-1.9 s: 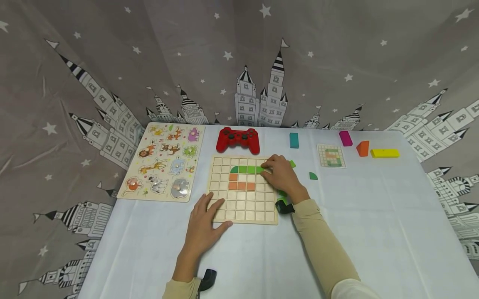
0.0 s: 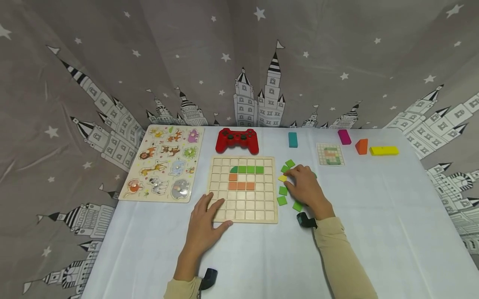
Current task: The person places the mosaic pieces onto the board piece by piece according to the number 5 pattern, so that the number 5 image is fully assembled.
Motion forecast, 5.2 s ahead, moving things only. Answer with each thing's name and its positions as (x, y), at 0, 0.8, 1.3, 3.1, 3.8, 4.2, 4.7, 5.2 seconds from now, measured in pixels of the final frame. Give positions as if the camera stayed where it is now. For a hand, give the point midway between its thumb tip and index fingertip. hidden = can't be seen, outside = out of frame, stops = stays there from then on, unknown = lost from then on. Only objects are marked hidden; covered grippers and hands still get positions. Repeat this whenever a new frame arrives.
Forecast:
yellow square tile: (283, 178) (283, 179) (275, 181) (259, 185) stops
right hand: (276, 179) (275, 180) (266, 182) (250, 187) (284, 189) (288, 207) stops

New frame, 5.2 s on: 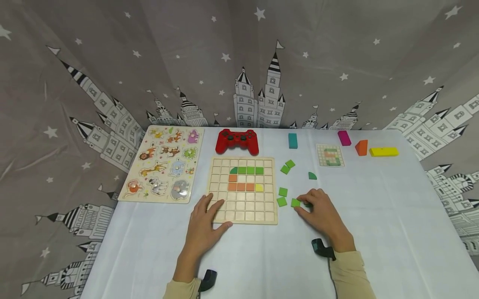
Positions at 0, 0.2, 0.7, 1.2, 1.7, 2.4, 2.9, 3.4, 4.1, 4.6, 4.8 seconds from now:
light green square tile: (296, 203) (292, 202) (276, 200) (261, 196) stops
right hand: (287, 204) (284, 204) (267, 202) (253, 197) (251, 196) (251, 196) (274, 193) (279, 194) (277, 192) (276, 192) (270, 195)

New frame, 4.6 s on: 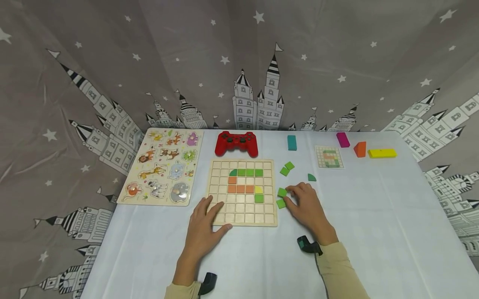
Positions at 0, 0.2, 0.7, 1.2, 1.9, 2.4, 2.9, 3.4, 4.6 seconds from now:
light green square tile: (282, 193) (276, 196) (261, 206) stops
right hand: (276, 194) (270, 197) (256, 207) (254, 208) (253, 209) (253, 208) (253, 209) (268, 204) (295, 204)

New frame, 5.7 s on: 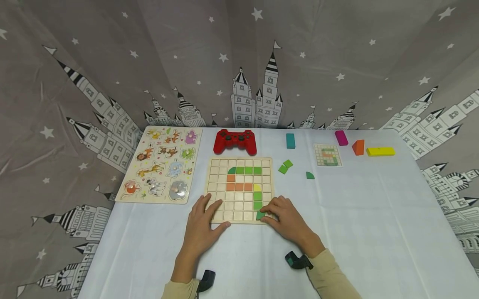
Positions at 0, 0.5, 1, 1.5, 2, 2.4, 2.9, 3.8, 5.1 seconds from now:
light green square tile: (283, 169) (283, 169) (283, 169) (283, 169) (283, 169) (283, 169) (283, 169) (282, 174) (257, 201)
right hand: (252, 216) (249, 215) (248, 216) (249, 215) (250, 214) (260, 198) (275, 175) (275, 176) (250, 201)

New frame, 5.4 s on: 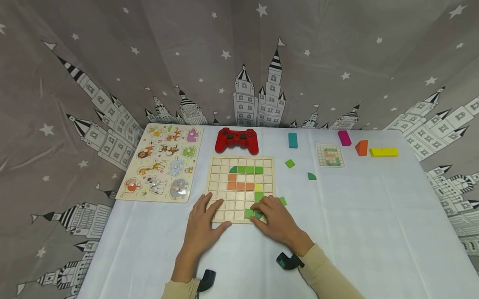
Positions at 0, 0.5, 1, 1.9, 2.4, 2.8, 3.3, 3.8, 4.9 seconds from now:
light green square tile: (290, 164) (290, 164) (290, 164) (290, 164) (291, 164) (290, 165) (282, 172) (253, 199) (239, 215)
right hand: (242, 214) (242, 216) (241, 215) (280, 169) (284, 165) (285, 166) (276, 173) (247, 201) (233, 215)

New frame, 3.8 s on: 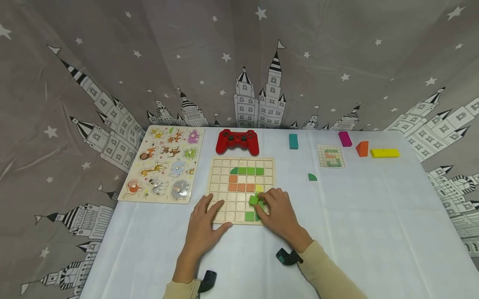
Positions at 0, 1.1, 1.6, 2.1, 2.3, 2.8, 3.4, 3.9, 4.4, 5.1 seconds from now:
light green square tile: (254, 200) (239, 215) stops
right hand: (247, 202) (233, 216) (232, 215) (259, 193) (281, 183) (303, 179) (303, 177) (304, 179) (305, 180) (299, 181)

